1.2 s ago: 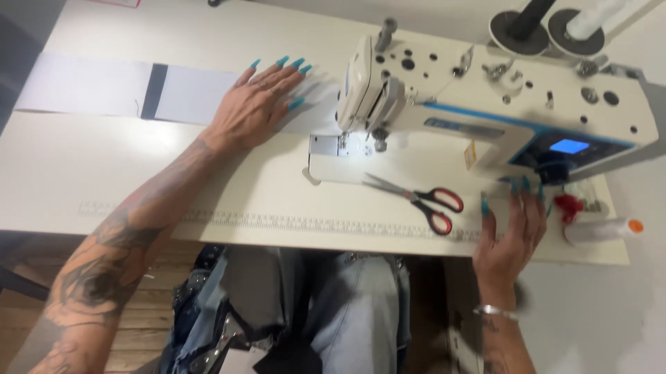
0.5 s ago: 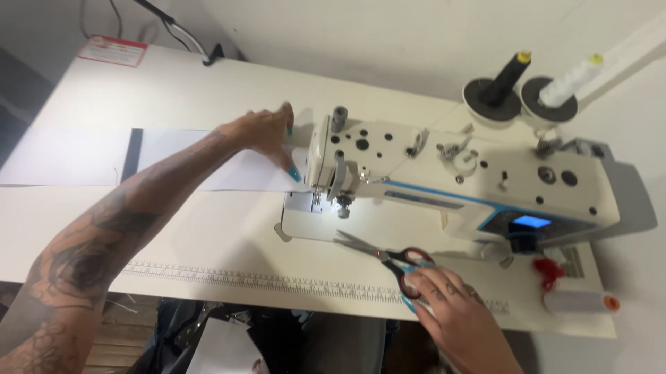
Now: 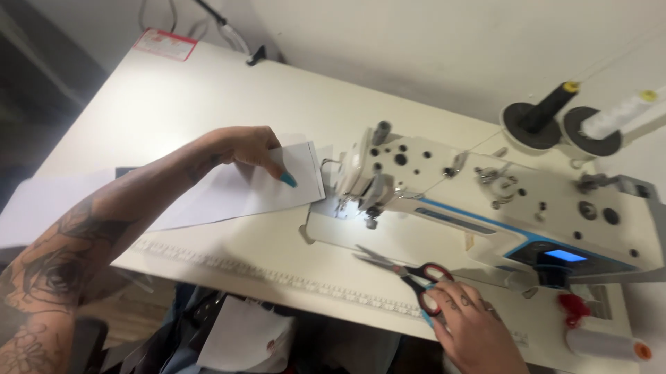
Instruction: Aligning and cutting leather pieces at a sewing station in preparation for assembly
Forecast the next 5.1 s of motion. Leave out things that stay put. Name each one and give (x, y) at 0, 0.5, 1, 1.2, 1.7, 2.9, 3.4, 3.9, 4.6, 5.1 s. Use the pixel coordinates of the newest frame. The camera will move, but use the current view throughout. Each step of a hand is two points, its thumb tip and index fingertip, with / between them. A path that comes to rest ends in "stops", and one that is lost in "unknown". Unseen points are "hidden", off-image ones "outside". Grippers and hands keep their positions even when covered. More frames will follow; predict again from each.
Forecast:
black and white leather strip: (187, 205) (167, 254) (160, 264) (158, 284) (160, 297) (167, 306) (168, 308) (150, 322) outside (217, 315)
red and black scissors: (404, 272) (409, 271) (409, 265) (407, 266) (411, 281) (225, 279) (247, 279) (451, 289) (447, 300) (447, 300)
left hand: (287, 185)/(280, 179) (190, 217)/(186, 219) (159, 223)/(169, 237) (170, 237)/(175, 250) (172, 244)/(168, 262) (180, 248)/(180, 258) (177, 250)/(174, 265) (162, 271)/(133, 297) (149, 371)/(166, 370) (226, 280)/(245, 273)
right hand: (433, 322)/(429, 294) (430, 313)/(429, 293) (426, 313)/(433, 301) (430, 310)/(441, 292) (429, 319)/(443, 300) (211, 283)/(215, 312) (244, 302)/(242, 320) (487, 317)/(479, 289) (202, 180)/(234, 145) outside/(237, 331)

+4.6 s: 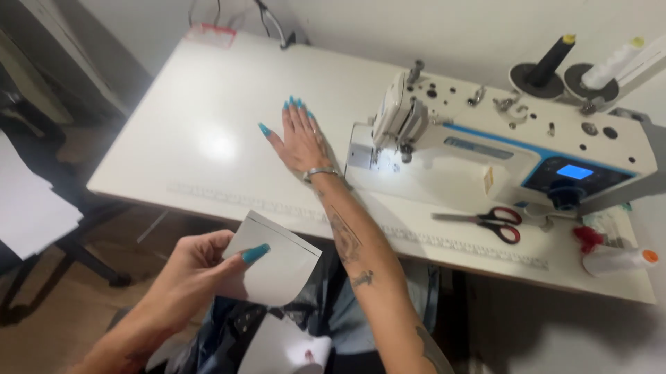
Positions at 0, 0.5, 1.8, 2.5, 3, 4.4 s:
black and white leather strip: (273, 272) (297, 217) (303, 245) (281, 212) (292, 217) (300, 151)
left hand: (256, 246)/(265, 251) (304, 186)/(315, 186) (312, 228)/(332, 206) (216, 183)/(244, 171) (207, 193)/(216, 196) (210, 82)/(224, 83)
right hand: (267, 125)/(287, 101) (296, 270)/(321, 214) (337, 237)/(339, 231) (454, 206)/(445, 210) (458, 194)/(457, 198) (475, 177)/(457, 155)

